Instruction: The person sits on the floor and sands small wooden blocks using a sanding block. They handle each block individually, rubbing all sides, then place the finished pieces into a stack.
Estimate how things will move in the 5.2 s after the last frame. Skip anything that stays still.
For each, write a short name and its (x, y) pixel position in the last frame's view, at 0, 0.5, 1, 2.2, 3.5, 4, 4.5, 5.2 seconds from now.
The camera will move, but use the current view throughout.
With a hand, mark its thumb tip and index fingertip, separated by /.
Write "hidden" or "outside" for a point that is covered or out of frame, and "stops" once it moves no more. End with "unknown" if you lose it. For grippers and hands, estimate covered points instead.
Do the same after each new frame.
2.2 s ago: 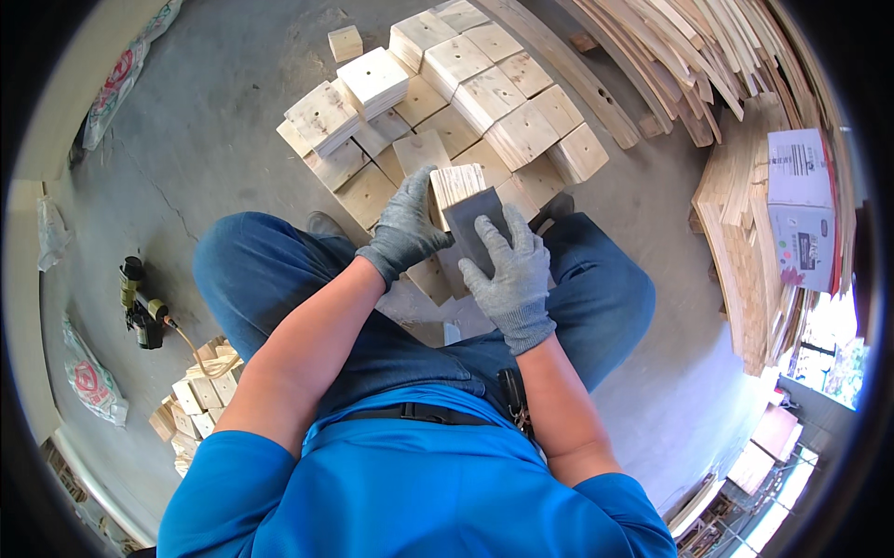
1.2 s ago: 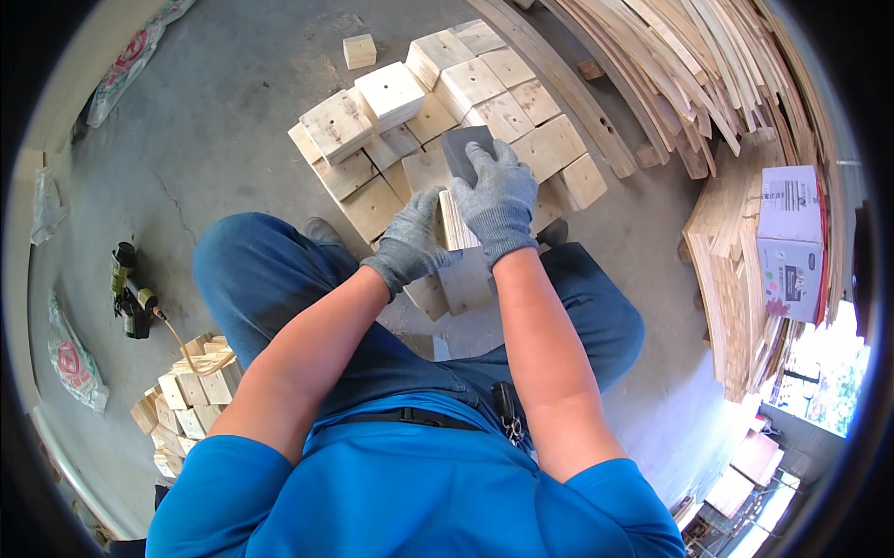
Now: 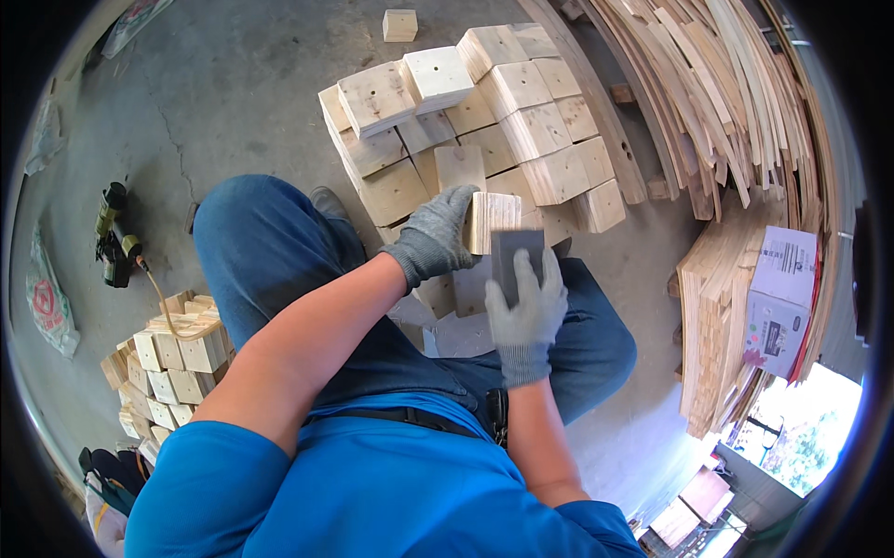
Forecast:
dark gray sanding block: (517, 262) (516, 231) (512, 163) (526, 267) (533, 268) (537, 266) (532, 264) (498, 235)
small plywood block: (493, 220) (487, 221) (487, 218) (493, 222) (485, 210) (495, 202) (492, 226) (470, 221)
left hand: (480, 252)/(473, 190) (479, 250)/(474, 189) (482, 248)/(478, 186) (477, 249)/(474, 191) (471, 247)/(469, 164) (471, 235)/(498, 177) (453, 289)/(493, 243) (470, 262)/(469, 196)
right hand: (494, 281)/(521, 247) (493, 259)/(522, 223) (500, 190)/(524, 159) (504, 288)/(537, 256) (522, 277)/(548, 260) (527, 272)/(551, 258) (524, 273)/(548, 258) (483, 263)/(509, 228)

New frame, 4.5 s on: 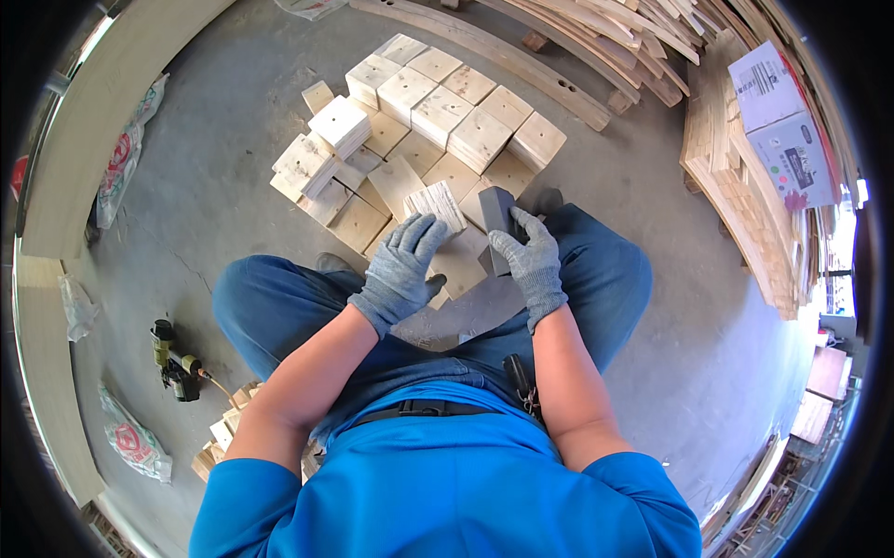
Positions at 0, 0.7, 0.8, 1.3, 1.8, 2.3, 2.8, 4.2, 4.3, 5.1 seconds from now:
dark gray sanding block: (499, 226) (440, 215) (427, 173) (455, 251) (427, 188) (435, 207) (458, 231) (424, 236) (426, 237) hidden
small plywood block: (436, 212) (423, 218) (426, 220) (437, 213) (430, 224) (429, 226) (435, 211) (348, 204) (359, 202) (442, 249)
left hand: (436, 281)/(439, 224) (444, 252)/(416, 200) (444, 248)/(416, 198) (445, 252)/(416, 198) (449, 250)/(418, 198) (446, 252)/(416, 199) (447, 250)/(418, 200) (344, 215)/(342, 197) (354, 217)/(350, 195) (430, 283)/(406, 217)
right hand: (493, 237)/(513, 214) (444, 246)/(446, 205) (432, 203)/(436, 166) (461, 285)/(459, 243) (431, 219)/(432, 179) (441, 238)/(440, 196) (463, 266)/(464, 223) (427, 267)/(433, 225) (429, 267)/(434, 227) (423, 280)/(455, 214)

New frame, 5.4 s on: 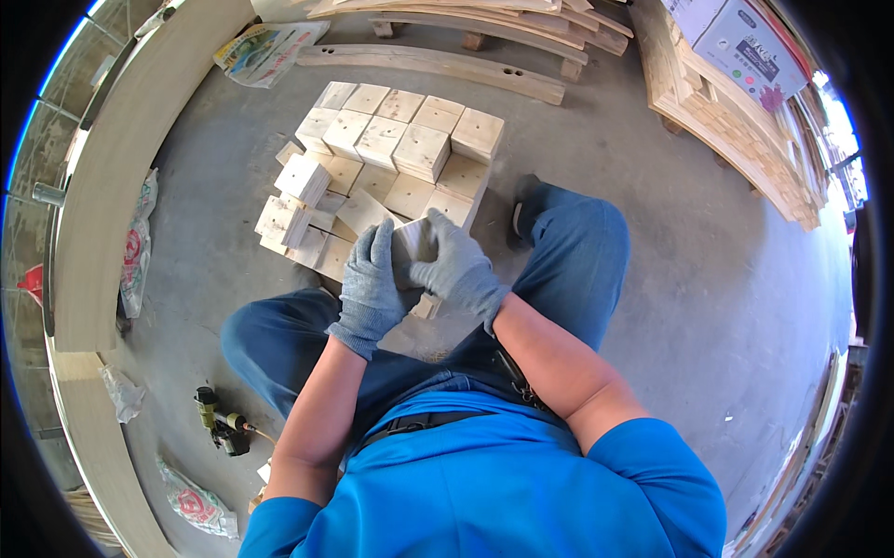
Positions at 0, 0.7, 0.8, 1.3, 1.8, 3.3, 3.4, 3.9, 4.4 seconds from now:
dark gray sanding block: hidden (412, 261) (412, 261) (412, 261) (412, 261) (441, 215) (447, 215) (360, 253) (328, 240)
small plywood block: (412, 251) (472, 173) (468, 172) (469, 170) (468, 170) (461, 167) stops
short flat wooden plank: (367, 216) (367, 216) (367, 216) (367, 216) (367, 216) (367, 216) (367, 216) (367, 216) (414, 245)
left hand: (417, 290)/(388, 223) (365, 253)/(349, 218) (365, 255)/(348, 220) (370, 262)/(357, 232) (371, 267)/(357, 239) (370, 263)/(349, 241) (380, 257)/(360, 234) (370, 259)/(376, 232) (330, 230)/(327, 224)
right hand: (404, 272)/(437, 215) (487, 175)/(487, 176) (485, 171)/(484, 174) (483, 177)/(483, 185) (483, 178)/(481, 181) (440, 245)/(460, 193) (445, 247)/(466, 193) (369, 279)/(381, 213) (453, 272)/(462, 276)

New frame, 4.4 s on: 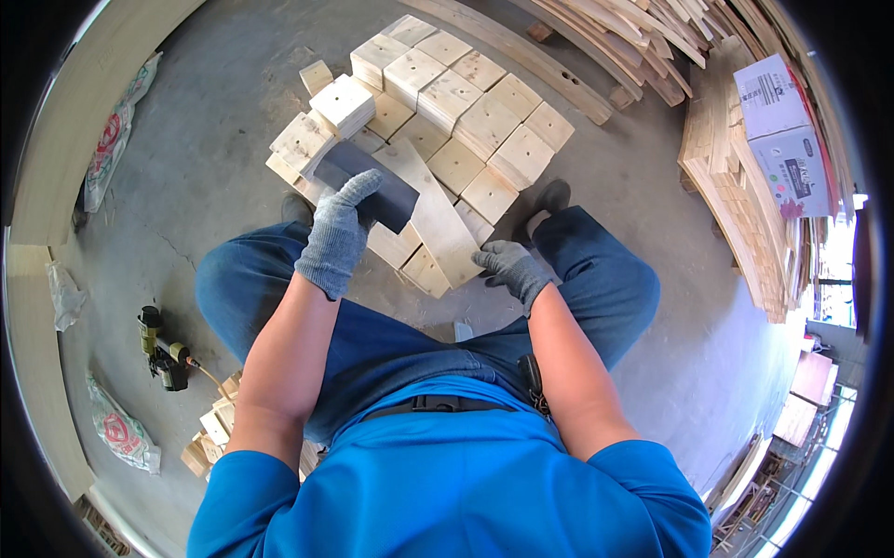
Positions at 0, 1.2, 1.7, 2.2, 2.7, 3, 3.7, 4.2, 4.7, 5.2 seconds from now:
dark gray sanding block: (366, 186) (352, 182) (358, 181) (357, 185) (361, 181) (361, 180) (321, 180) (318, 182) (328, 185) (419, 219)
short flat wooden plank: (432, 212) (598, 140) (540, 205) (515, 219) (566, 202) (627, 161) (416, 185) (412, 201) (407, 186) (407, 186)
left hand: (371, 175)/(363, 164) (354, 174)/(344, 162) (358, 173)/(347, 159) (366, 178)/(350, 162) (373, 173)/(354, 157) (375, 171)/(363, 159) (329, 166)/(317, 158) (329, 167)/(316, 153) (342, 170)/(326, 159) (442, 227)/(432, 205)
right hand: (471, 255)/(474, 259) (605, 199)/(600, 198) (542, 212)/(540, 223) (514, 221)/(520, 232) (583, 216)/(577, 222) (623, 214)/(614, 213) (484, 230)/(477, 223) (469, 254)/(463, 251) (478, 252)/(484, 245) (449, 259)/(473, 199)

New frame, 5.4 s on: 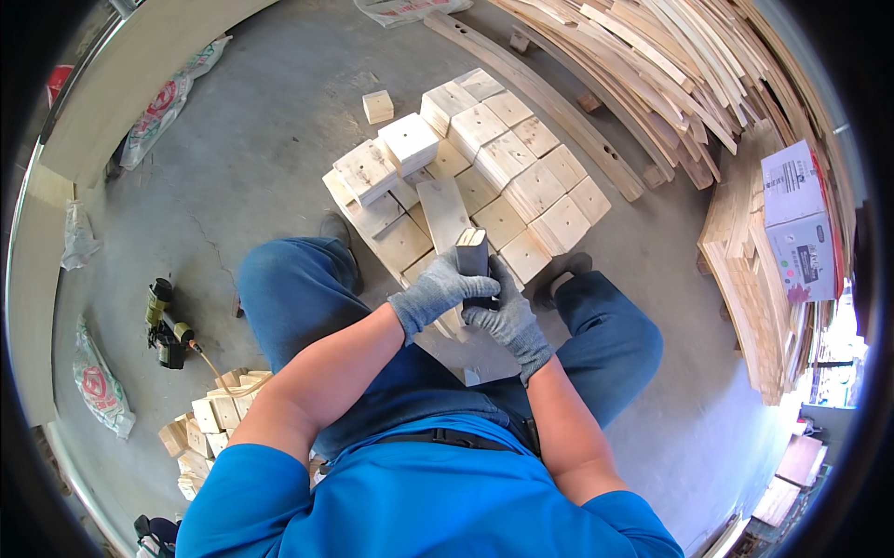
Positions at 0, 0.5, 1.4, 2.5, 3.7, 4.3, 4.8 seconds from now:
dark gray sanding block: (475, 268) (467, 281) (520, 269) (520, 264) (533, 264) (504, 266) (500, 266)
small plywood block: (408, 144) (408, 144) (408, 144) (402, 121) (464, 243) (459, 244) (458, 249)
left hand: (495, 286)/(488, 263) (488, 295)/(486, 274) (373, 195)/(350, 144) (401, 131)/(378, 105) (462, 248)/(460, 248) (460, 247)/(456, 244) (460, 257)/(453, 252)
right hand: (460, 315)/(492, 257) (454, 309)/(482, 254) (512, 278)/(530, 260) (511, 271)/(529, 256) (524, 272)/(537, 255) (496, 276)/(512, 256) (493, 274)/(511, 255)

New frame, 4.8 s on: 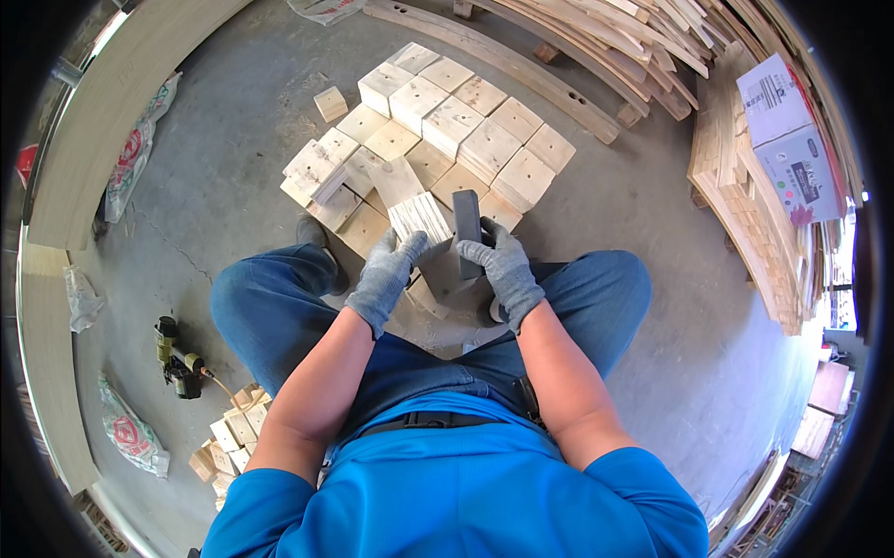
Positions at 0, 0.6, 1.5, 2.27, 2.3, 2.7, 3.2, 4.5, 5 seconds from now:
dark gray sanding block: (468, 234) (481, 226) (414, 175) (430, 178) (428, 172) (467, 251) (436, 164) (457, 247) (442, 213)
small plywood block: (420, 226) (427, 228) (432, 229) (432, 231) (432, 230) (437, 228) (441, 226) (439, 225) (429, 233)
left hand: (422, 233)/(417, 230) (429, 276)/(375, 215) (445, 258)/(408, 208) stops
right hand: (459, 244)/(480, 222) (471, 237)/(489, 218) (417, 201)/(417, 157) (432, 209)/(436, 165) (429, 199)/(434, 157) (466, 286)/(468, 237) (434, 188)/(440, 148) (460, 280)/(456, 232) (442, 244)/(441, 197)

